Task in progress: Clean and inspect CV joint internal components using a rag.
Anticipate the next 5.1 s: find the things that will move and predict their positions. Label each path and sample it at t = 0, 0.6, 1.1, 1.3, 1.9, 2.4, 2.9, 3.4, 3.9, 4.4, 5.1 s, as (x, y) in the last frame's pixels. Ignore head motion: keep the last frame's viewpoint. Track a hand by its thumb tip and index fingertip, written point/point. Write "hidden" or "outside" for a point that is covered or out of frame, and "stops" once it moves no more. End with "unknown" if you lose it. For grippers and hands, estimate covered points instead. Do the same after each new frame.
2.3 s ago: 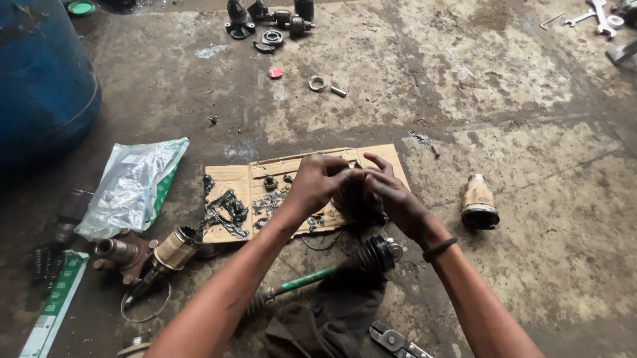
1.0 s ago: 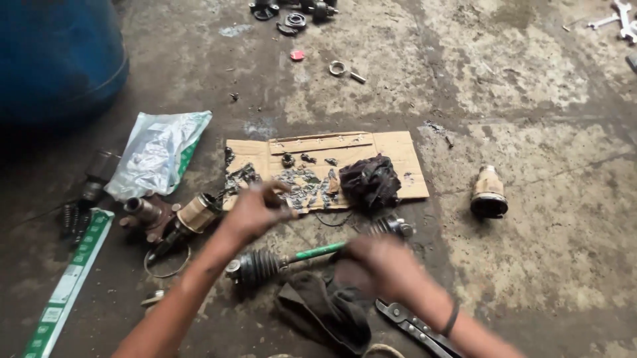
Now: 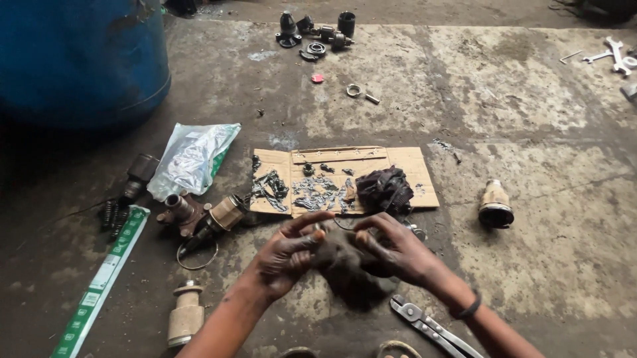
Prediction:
dark olive cloth rag: (350, 266) (397, 275) (382, 289) (372, 285) (369, 257) (369, 262) (328, 235) (310, 214) (255, 207) (182, 202) (111, 206)
small steel roller ring: (318, 233) (367, 262) hidden hidden hidden hidden hidden hidden hidden hidden hidden
left hand: (320, 235)/(330, 216) (375, 280)/(374, 230) (339, 249)/(353, 190) (349, 256)/(346, 222) (369, 255)/(349, 216) (361, 282)/(345, 293) (318, 219)/(327, 222) (265, 202)/(271, 199) (252, 218)/(250, 204) (183, 208)/(178, 202) (117, 234)/(99, 198)
right hand: (362, 237)/(359, 228) (359, 290)/(358, 237) (352, 255)/(334, 230) (353, 240)/(340, 243) (362, 224)/(347, 222) (369, 207)/(357, 212) (328, 222)/(308, 207) (341, 209)/(323, 197) (282, 182)/(271, 185) (194, 178)/(201, 180) (126, 147)/(134, 184)

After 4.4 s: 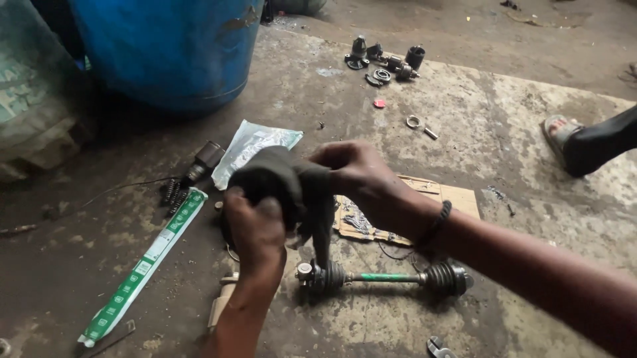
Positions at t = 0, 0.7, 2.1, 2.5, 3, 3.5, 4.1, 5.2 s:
dark olive cloth rag: (289, 189) (246, 178) (217, 107) (188, 149) (228, 109) (366, 93) (398, 84) (403, 78)
left hand: (267, 195)/(258, 188) (218, 204)/(209, 170) (195, 120)/(185, 95) (180, 161)/(157, 99) (147, 17)/(188, 31) outside (409, 39)/(413, 24) (406, 37)/(415, 25)
right hand: (306, 170)/(300, 173) (256, 132)/(248, 164) (223, 88)/(196, 82) (202, 134)/(159, 109) (268, 40)/(256, 56) (412, 2)/(393, 8) (433, 55)/(421, 36) (434, 57)/(424, 38)

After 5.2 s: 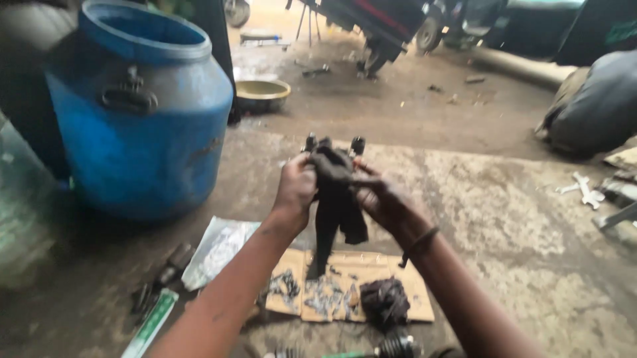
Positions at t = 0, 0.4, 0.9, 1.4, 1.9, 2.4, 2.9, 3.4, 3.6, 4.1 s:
dark olive cloth rag: (334, 194) (336, 186) (338, 194) (339, 203) (330, 195) (341, 212) (326, 192) (351, 197) (354, 201) (348, 190)
left hand: (329, 169)/(335, 159) (324, 160)/(340, 154) (336, 156)/(343, 150) (338, 169)/(341, 159) (332, 159)/(335, 151) (340, 157)/(338, 155) (311, 146)/(308, 148) (352, 153)/(364, 134) (364, 158)/(365, 135) (335, 162)/(361, 134)
right hand: (356, 176)/(348, 158) (364, 160)/(357, 154) (355, 170)/(349, 152) (351, 161)/(347, 158) (338, 169)/(330, 164) (354, 167)/(340, 168) (359, 165)/(339, 159) (370, 152)/(354, 155) (367, 162)/(356, 159) (371, 154)/(366, 137)

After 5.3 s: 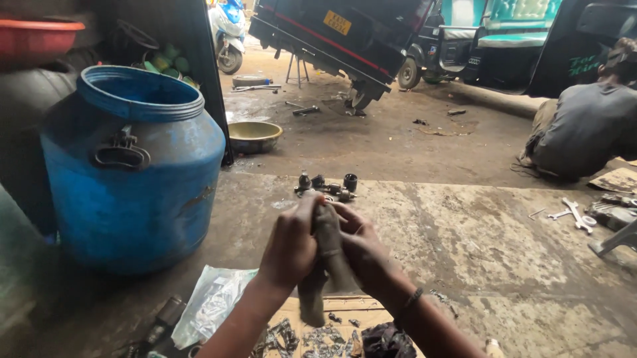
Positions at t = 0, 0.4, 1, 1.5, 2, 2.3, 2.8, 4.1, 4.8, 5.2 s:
dark olive cloth rag: (326, 254) (336, 259) (353, 224) (336, 251) (363, 237) (337, 241) (331, 238) (343, 241) (334, 246) (338, 245)
left hand: (321, 216)/(325, 196) (343, 218)/(342, 195) (323, 209)/(320, 200) (333, 216)/(331, 208) (321, 212)/(320, 200) (322, 213)/(327, 203) (315, 216)/(321, 190) (328, 223)/(331, 202) (325, 218)/(333, 204) (325, 227)/(335, 196)
right hand: (330, 225)/(320, 205) (345, 208)/(333, 212) (364, 197)/(354, 192) (349, 208)/(344, 200) (337, 220)/(335, 206) (343, 222)/(339, 207) (338, 220)/(328, 205) (349, 209)/(343, 203) (343, 222)/(337, 201) (344, 221)/(335, 212)

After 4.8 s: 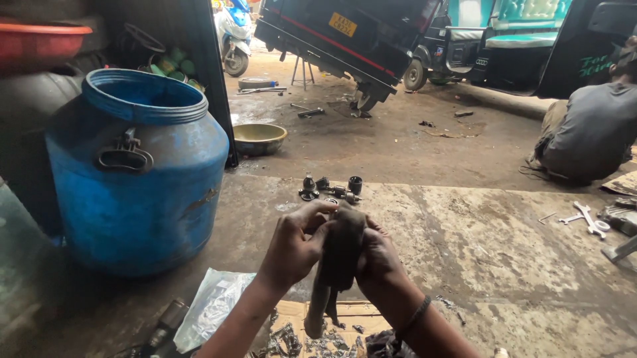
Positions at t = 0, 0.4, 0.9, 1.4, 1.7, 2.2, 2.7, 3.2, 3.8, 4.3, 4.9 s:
dark olive cloth rag: (340, 254) (345, 253) (342, 242) (343, 247) (346, 228) (353, 252) (356, 230) (353, 240) (351, 246) (370, 227) (347, 255)
small steel roller ring: hidden hidden hidden hidden (314, 204) (322, 212) (337, 194) (341, 207) (334, 207) (327, 208) hidden
left hand: (332, 226)/(339, 211) (331, 235)/(341, 203) (324, 221)/(325, 204) (332, 227)/(337, 198) (322, 214)/(321, 189) (336, 228)/(321, 206) (347, 232)/(333, 190) (333, 226)/(338, 196) (335, 245)/(336, 212) (339, 220)/(320, 194) (321, 242)/(332, 202)
right hand: (350, 229)/(343, 207) (350, 228)/(342, 219) (357, 218)/(335, 213) (345, 226)/(334, 189) (353, 228)/(344, 209) (355, 225)/(337, 195) (344, 225)/(354, 185) (358, 219)/(340, 215) (348, 221)/(343, 218) (351, 216)/(352, 192) (345, 222)/(346, 202)

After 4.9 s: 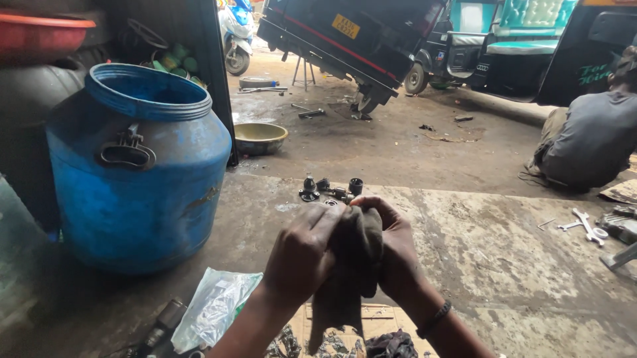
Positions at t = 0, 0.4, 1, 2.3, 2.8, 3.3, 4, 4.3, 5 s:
dark olive cloth rag: (353, 259) (355, 247) (358, 236) (381, 280) outside outside outside stops
small steel roller ring: hidden hidden (333, 209) (351, 250) outside outside outside outside outside
left hand: (328, 245)/(340, 205) (337, 231)/(336, 201) (330, 221)/(330, 209) (348, 273)/(357, 239) outside outside outside outside outside
right hand: (352, 225)/(353, 205) (359, 218)/(347, 213) (362, 217)/(348, 201) (372, 238)/(368, 234) outside outside outside outside outside

